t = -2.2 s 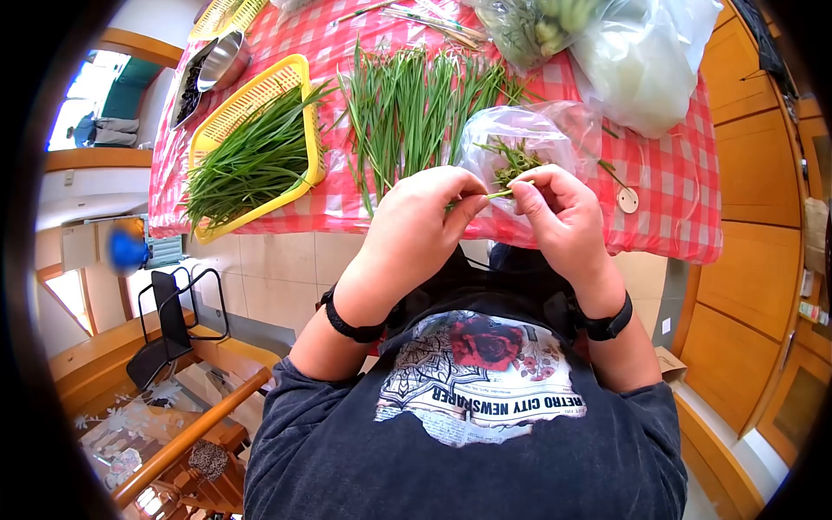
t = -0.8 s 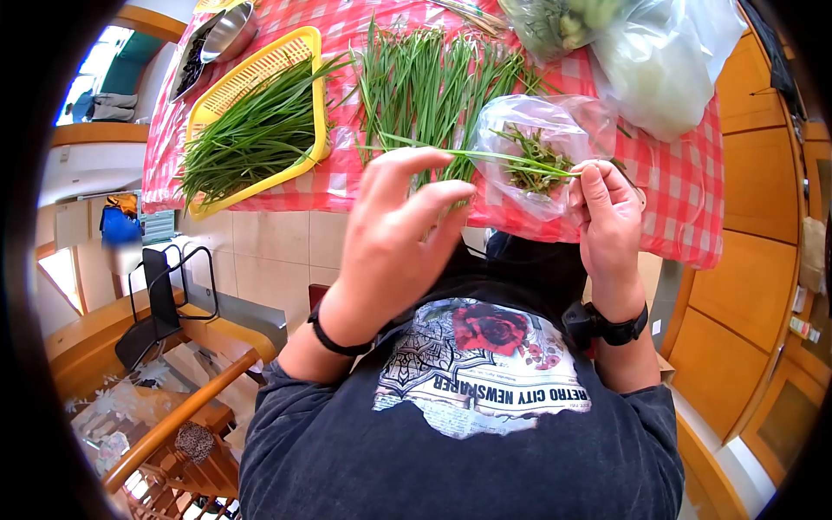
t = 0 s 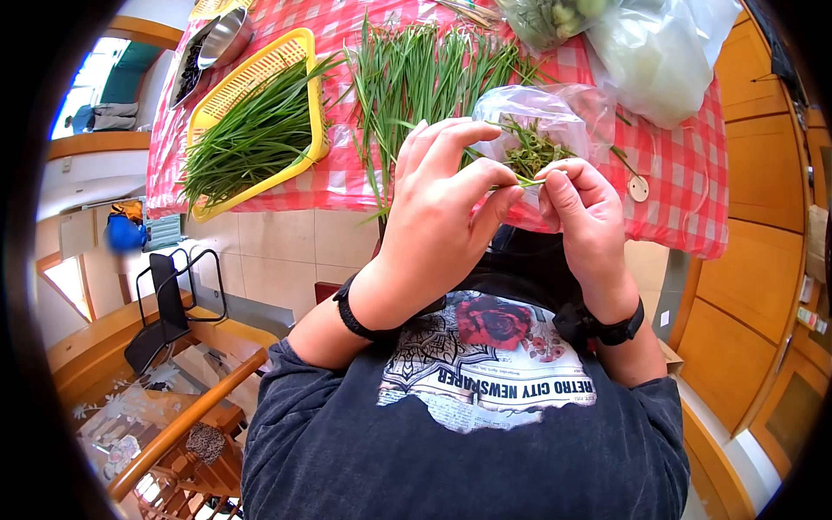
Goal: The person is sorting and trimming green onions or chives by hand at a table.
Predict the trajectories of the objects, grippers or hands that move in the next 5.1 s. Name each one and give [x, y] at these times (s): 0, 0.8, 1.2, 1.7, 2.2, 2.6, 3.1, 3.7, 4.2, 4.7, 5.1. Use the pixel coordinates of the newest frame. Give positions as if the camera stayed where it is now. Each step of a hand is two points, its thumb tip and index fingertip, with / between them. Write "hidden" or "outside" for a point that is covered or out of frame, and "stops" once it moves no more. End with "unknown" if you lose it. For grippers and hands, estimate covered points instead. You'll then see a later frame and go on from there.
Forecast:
green chive stalk: [525, 183] [469, 156] [508, 179] [536, 197] [490, 184] [462, 157] [494, 171] [532, 182] [506, 175] [504, 185] [515, 190]
left hand: [509, 187]/[503, 171] [322, 129]/[312, 134] [490, 176]/[507, 159] [516, 200]/[518, 187] [452, 185]/[451, 177] [301, 143]/[297, 143] [497, 195]/[490, 183] [514, 188]/[512, 176] [483, 193]/[480, 184] [494, 196]/[475, 181] [500, 196]/[496, 186]
right hand: [552, 171]/[538, 173] [586, 161]/[574, 164] [570, 173]/[556, 174] [558, 179]/[544, 180] [578, 172]/[562, 171] [592, 163]/[578, 159] [569, 166]/[557, 164] [559, 170]/[546, 166] [563, 170]/[550, 169] [550, 172]/[534, 172] [543, 183]/[529, 177]

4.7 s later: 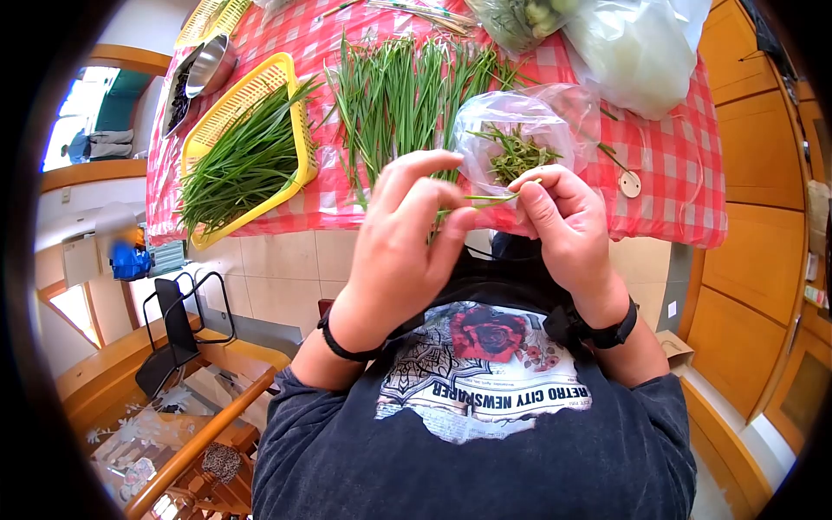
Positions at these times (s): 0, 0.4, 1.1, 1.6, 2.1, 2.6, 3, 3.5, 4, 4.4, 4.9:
green chive stalk: [484, 198] [495, 201] [453, 195] [481, 195] [519, 186] [555, 181] [518, 170] [489, 176] [475, 169] [465, 166] [478, 144]
left hand: [473, 210]/[453, 197] [481, 209]/[476, 198] [444, 209]/[433, 203] [471, 207]/[460, 200] [503, 196]/[494, 188] [540, 187]/[537, 176] [463, 169]/[459, 161] [356, 174]/[353, 170] [322, 177]/[320, 174] [370, 194]/[365, 217] [375, 168]/[357, 135]
right hand: [529, 179]/[514, 181] [523, 191]/[508, 187] [516, 174]/[541, 206] [529, 166]/[522, 166] [540, 188]/[531, 156] [565, 188]/[564, 178] [589, 175]/[588, 170] [573, 174]/[571, 170] [582, 171]/[577, 169] stops

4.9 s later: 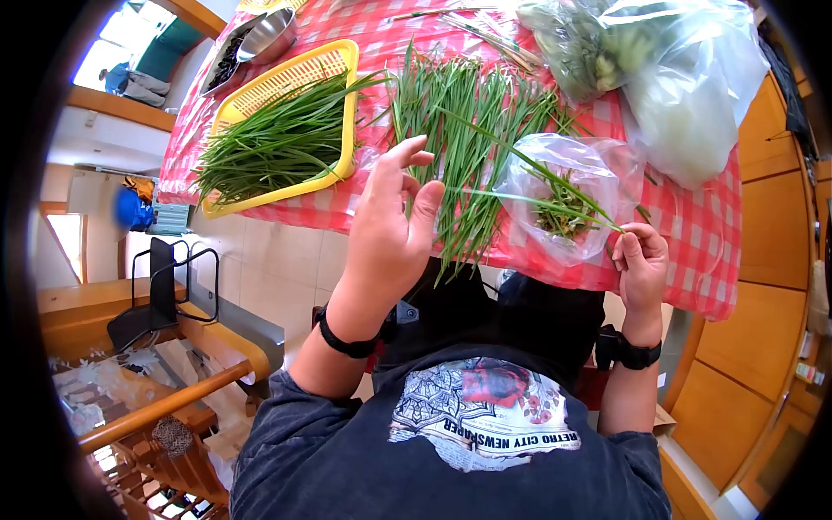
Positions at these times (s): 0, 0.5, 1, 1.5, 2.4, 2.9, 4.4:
green chive stalk: [526, 182] [533, 174] [578, 215] [493, 208] [593, 228] [599, 230] [598, 247]
left hand: [432, 178]/[420, 139] [435, 192]/[444, 154] [546, 230]/[567, 190] [590, 239]/[591, 234] [598, 243]/[629, 204] [582, 228]/[582, 224] [593, 255]/[581, 248]
right hand: [627, 230]/[620, 225] [629, 232]/[621, 225] [621, 233]/[616, 226] [619, 240]/[617, 231] [621, 242]/[618, 233] [626, 242]/[620, 229] [600, 252]/[591, 244]

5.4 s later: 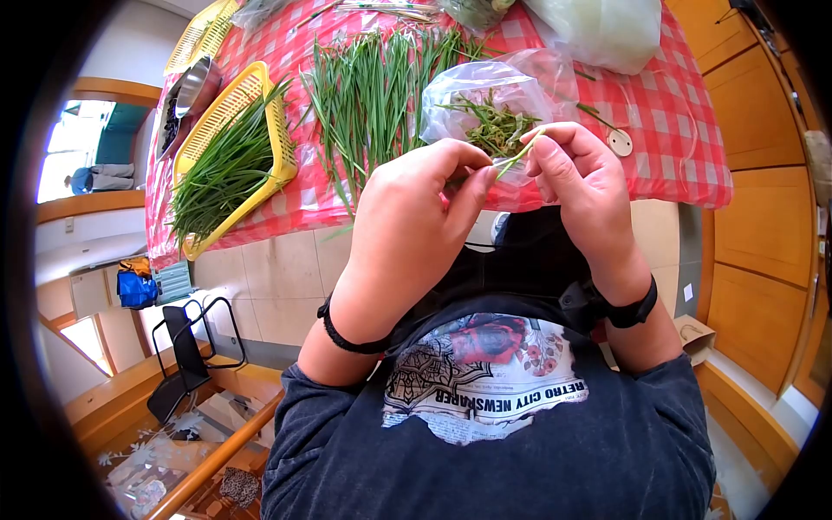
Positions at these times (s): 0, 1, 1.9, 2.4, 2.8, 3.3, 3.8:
green chive stalk: [507, 166] [492, 191] [469, 220] [457, 264] [491, 191] [442, 196] [367, 238]
left hand: [487, 172]/[480, 162] [503, 199]/[491, 194] [482, 167]/[483, 175] [501, 193]/[503, 188] [484, 206]/[477, 207] [437, 210]/[431, 207] [366, 226]/[370, 218]
right hand: [538, 139]/[528, 138] [515, 162]/[511, 160] [516, 168]/[511, 163] [523, 161]/[509, 157] [514, 158]/[506, 150] [555, 124]/[542, 126] [558, 133]/[548, 130]

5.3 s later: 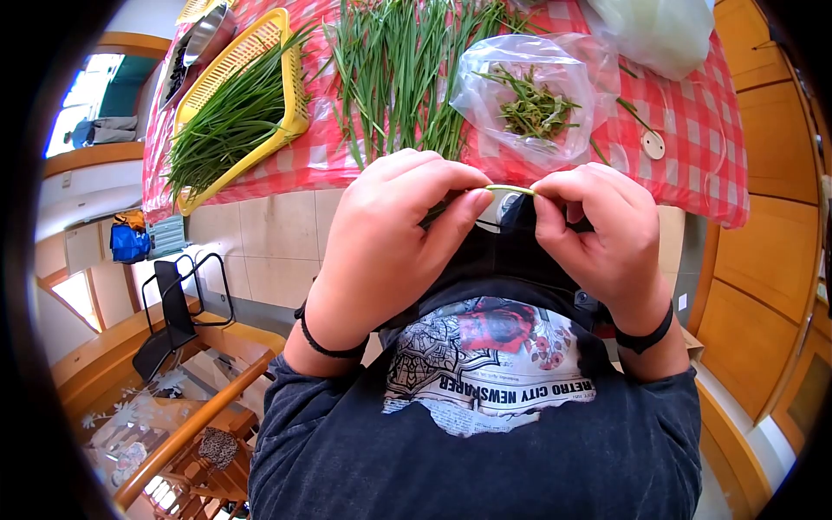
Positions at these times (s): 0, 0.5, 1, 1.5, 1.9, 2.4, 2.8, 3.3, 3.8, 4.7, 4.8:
green chive stalk: [497, 188] [527, 189] [483, 169] [447, 160] [400, 139] [189, 106] hidden hidden hidden hidden hidden
left hand: [476, 192]/[476, 178] [510, 196]/[506, 185] [472, 173]/[469, 174] [441, 159]/[455, 170] [382, 145]/[400, 143] [116, 179]/[125, 163] [179, 143]/[181, 137] [395, 30]/[382, 19] outside outside outside
right hand: [541, 198]/[547, 191] [547, 187]/[560, 186] [595, 122]/[592, 121] [552, 103]/[555, 103] [557, 104]/[566, 118] [579, 116]/[572, 110] [579, 127]/[572, 136] [587, 123]/[585, 92] [581, 125]/[585, 108] [578, 127]/[582, 118] [578, 128]/[582, 119]

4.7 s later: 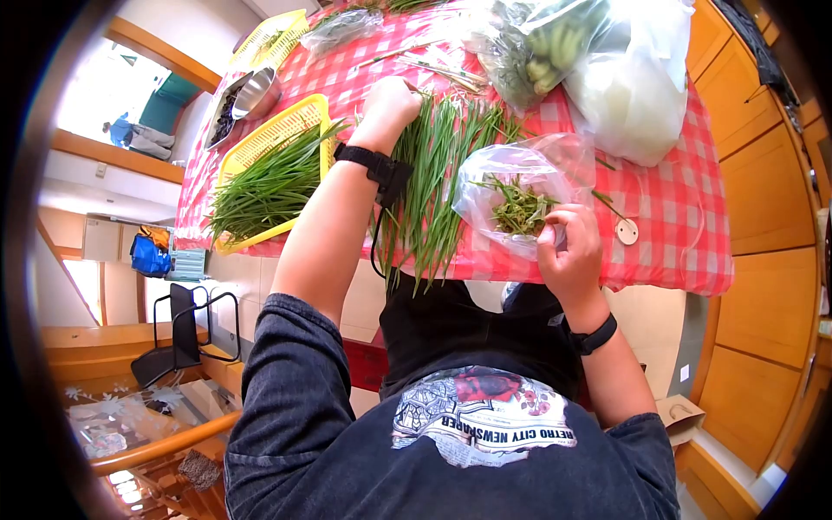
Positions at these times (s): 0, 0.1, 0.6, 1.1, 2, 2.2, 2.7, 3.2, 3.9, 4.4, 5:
green chive stalk: hidden [422, 100] [397, 100] [408, 92] [384, 76] [368, 74] [412, 126] [465, 195] [478, 215] [488, 222] [484, 228]
left hand: [413, 93]/[410, 89] [417, 88]/[411, 87] [398, 62]/[400, 65] [390, 47]/[375, 51] [343, 13]/[343, 14] [328, 3]/[330, 3] [464, 130]/[462, 121] [457, 197]/[457, 195] [473, 219]/[470, 213] [479, 227]/[478, 219] [476, 232]/[474, 223]

